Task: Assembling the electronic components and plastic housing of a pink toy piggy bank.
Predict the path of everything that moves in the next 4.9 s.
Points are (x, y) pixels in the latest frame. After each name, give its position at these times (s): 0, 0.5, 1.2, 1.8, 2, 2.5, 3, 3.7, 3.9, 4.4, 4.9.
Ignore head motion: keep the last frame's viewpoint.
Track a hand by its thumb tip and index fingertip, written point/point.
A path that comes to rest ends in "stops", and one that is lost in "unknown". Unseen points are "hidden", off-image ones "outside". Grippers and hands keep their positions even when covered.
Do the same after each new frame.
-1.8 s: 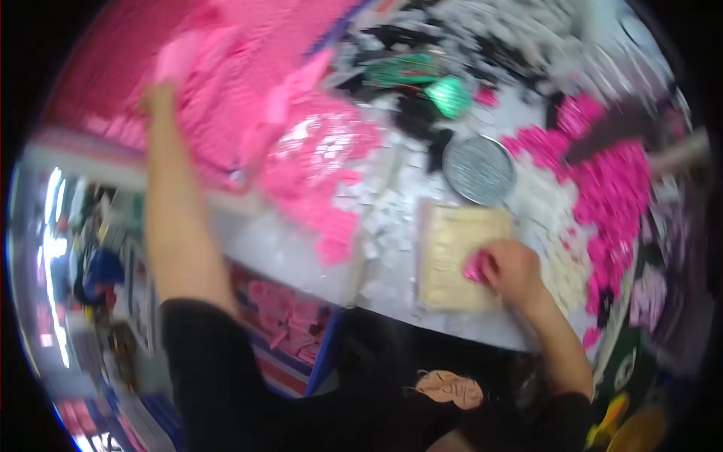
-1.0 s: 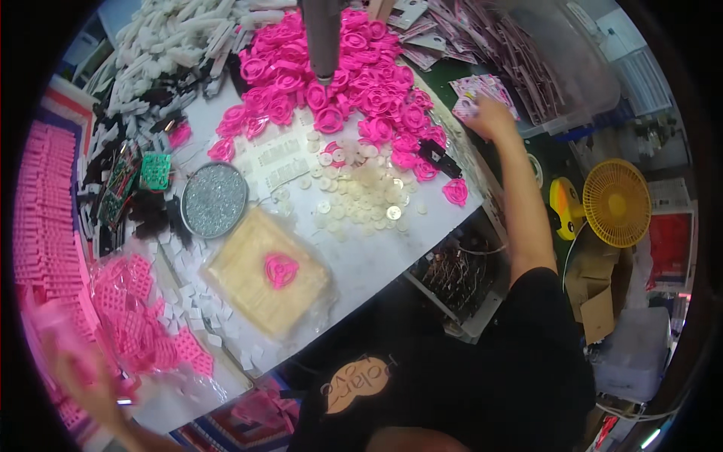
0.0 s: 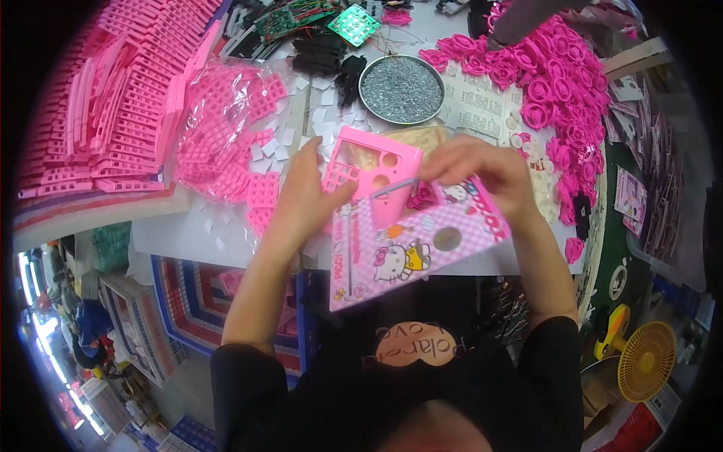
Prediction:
pink piggy bank front panel: (373, 169) (376, 223) (399, 165) (386, 173) (390, 175) (375, 183) (361, 178) (397, 123) (405, 188) (403, 182) (403, 182)
Hello Kitty printed faceplate: (412, 240) (361, 227) (359, 176) (370, 188) (373, 196) (378, 204) (362, 195) (406, 158) hidden hidden hidden
left hand: (346, 185)/(316, 140) (309, 166)/(337, 165) (339, 204)/(282, 140) (354, 210)/(299, 148) (357, 217)/(304, 157) (300, 170)/(313, 157) (287, 156)/(315, 158) (331, 163)/(332, 158) (342, 189)/(363, 174) (398, 229)/(412, 206) (397, 235)/(413, 225)
right hand: (450, 199)/(444, 186) (357, 164)/(358, 150) (392, 201)/(382, 168) (378, 234)/(372, 169) (384, 241)/(378, 175) (391, 224)/(375, 179) (400, 246)/(390, 202) (438, 177)/(426, 143) (446, 182)/(433, 150) (497, 190)/(496, 172) (488, 203)/(492, 198)

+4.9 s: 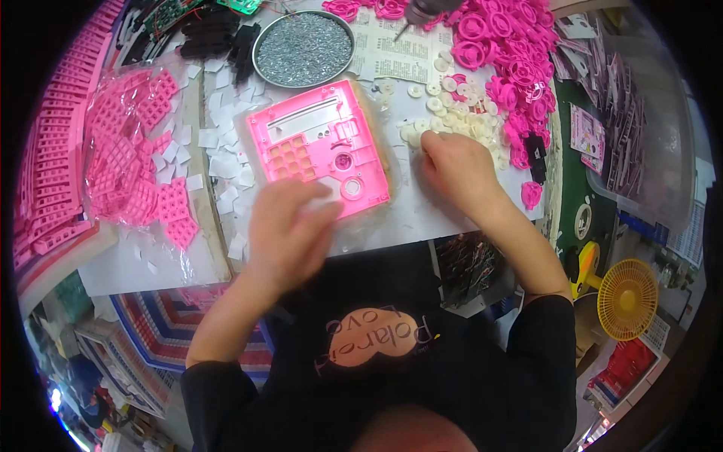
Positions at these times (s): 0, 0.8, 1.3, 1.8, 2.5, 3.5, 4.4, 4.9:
small white plastic disc: (427, 138) (360, 212) hidden hidden (340, 163) (340, 163) (340, 163) hidden
gray electric screwdriver: (432, 9) (432, 9) (432, 9) (432, 9) outside (486, 130) (531, 30) outside
pink button keypad: (173, 201) (173, 201) (173, 201) (173, 201) (173, 201) (173, 201) (176, 192) (282, 203)
left hand: (324, 216)/(338, 203) (365, 226)/(367, 222) (332, 201)/(328, 172) (313, 142)/(306, 122) (323, 85)/(311, 86) (345, 193)/(343, 172) (178, 201)/(168, 192) (247, 180)/(259, 179)
right hand: (427, 158)/(431, 151) (368, 209)/(368, 199) (352, 154)/(351, 145) (356, 153)/(352, 137) unknown

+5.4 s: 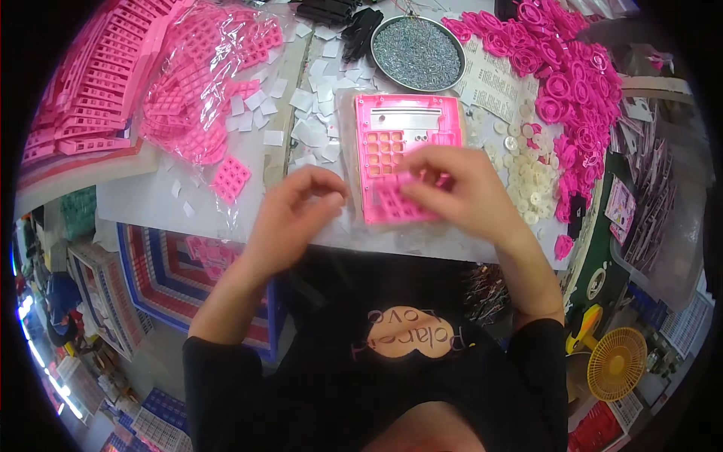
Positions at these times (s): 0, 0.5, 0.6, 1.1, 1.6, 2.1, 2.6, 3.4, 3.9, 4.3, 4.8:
pink button keypad: (401, 201) (385, 154) (381, 154) stops
brown-backed circuit board with wires: hidden hidden hidden outside outside outside hidden (383, 99) (341, 103) (366, 112) (445, 268)
left hand: (335, 197)/(342, 186) (315, 181)/(320, 172) (309, 167)/(314, 157) outside outside outside outside (321, 148)/(313, 96) (300, 110)/(327, 90) (309, 117)/(356, 97) (380, 254)/(392, 238)
right hand: (405, 187)/(402, 170) (400, 169)/(407, 127) (390, 200)/(385, 136) (380, 237)/(377, 157) unknown

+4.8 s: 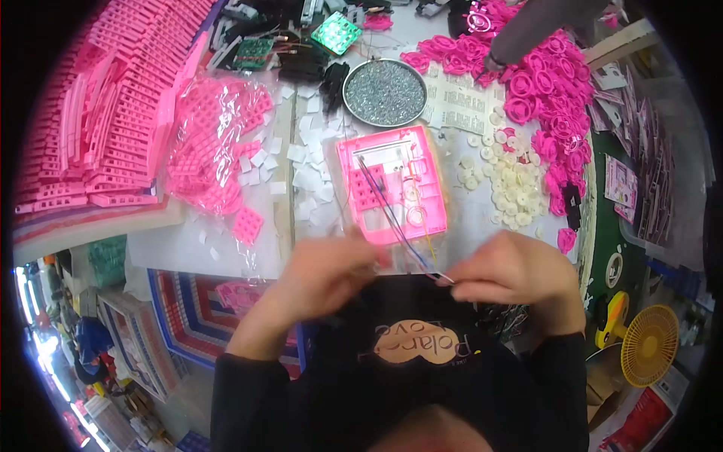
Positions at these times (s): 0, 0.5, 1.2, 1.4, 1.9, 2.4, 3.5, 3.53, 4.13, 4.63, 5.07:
gray electric screwdriver: (537, 25) (537, 25) (537, 25) (537, 25) (537, 25) (537, 25) (537, 25) (537, 25) (541, 55) (543, 100) (521, 167)
brown-backed circuit board with wires: (435, 277) (430, 239) (379, 192) (386, 193) (397, 216) (381, 189) (372, 186) stops
left hand: (372, 270)/(379, 255) (346, 225)/(346, 209) (324, 203)/(318, 184) (344, 222)/(340, 203) (389, 244)/(395, 212) (374, 278)/(358, 221) (378, 140)/(375, 131) (383, 103)/(376, 99) (387, 79)/(370, 81) (400, 206)/(401, 198) (406, 214)/(402, 206)
right hand: (457, 297)/(446, 263) (435, 245)/(412, 220) (376, 186)/(372, 172) (380, 185)/(373, 175) (393, 201)/(387, 192) (377, 178)/(372, 165) (393, 220)/(379, 191) (393, 220)/(378, 191) (490, 130)/(504, 92) (499, 123)/(475, 48) (473, 190)/(466, 137)

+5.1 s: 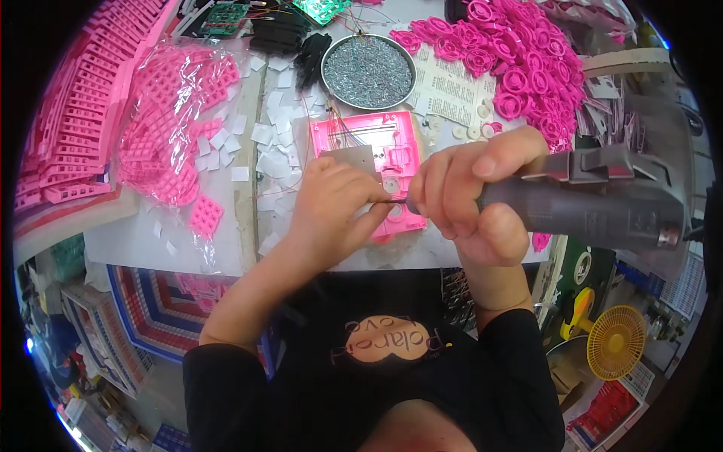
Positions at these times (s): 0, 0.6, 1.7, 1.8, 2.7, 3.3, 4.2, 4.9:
gray electric screwdriver: (571, 209) (583, 180) (468, 132) (478, 122) (531, 167) (543, 159) (455, 168) (536, 206)
left hand: (384, 209)/(381, 201) (369, 76)/(363, 72) (348, 213)/(349, 206) (351, 210)/(349, 207) (362, 198)/(360, 193) (373, 79)/(358, 78) (359, 51)/(356, 57) (347, 214)/(344, 208)
right hand: (498, 215)/(490, 145) (523, 169)/(517, 114) (349, 144)/(365, 125) (357, 138)/(375, 118) (419, 185)/(409, 138) (444, 167)/(437, 128) (339, 200)/(352, 176) (378, 224)/(381, 176)

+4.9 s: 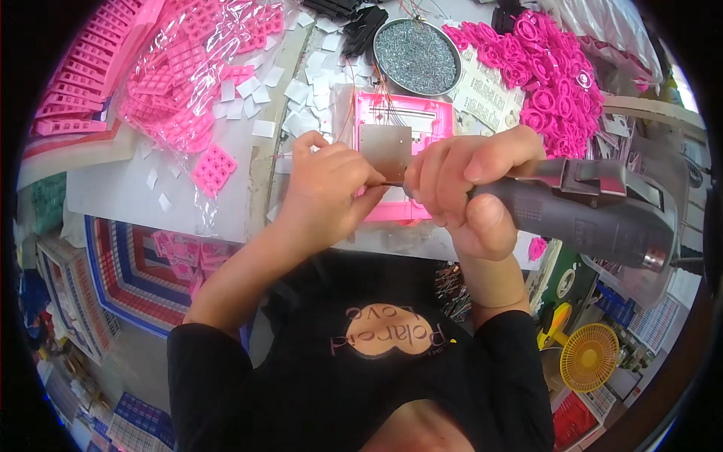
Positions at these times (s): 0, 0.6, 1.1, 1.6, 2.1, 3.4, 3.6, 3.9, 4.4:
gray electric screwdriver: (576, 217) (495, 115) (575, 83) (606, 105) stops
left hand: (376, 192)/(376, 185) (371, 206)/(368, 186) (402, 228)/(411, 212) (382, 196)/(383, 188) (381, 181)/(388, 155) (384, 186)/(385, 181) (387, 187)/(388, 182) (389, 190)/(395, 183) (380, 175)/(379, 168)
right hand: (484, 204)/(481, 158) (366, 115)/(387, 102) (485, 84)/(509, 27) (405, 187)/(391, 166) (402, 183)/(405, 179) (407, 181)/(412, 168) (406, 192)/(409, 175) (407, 191)/(409, 179) (391, 210)/(394, 195)

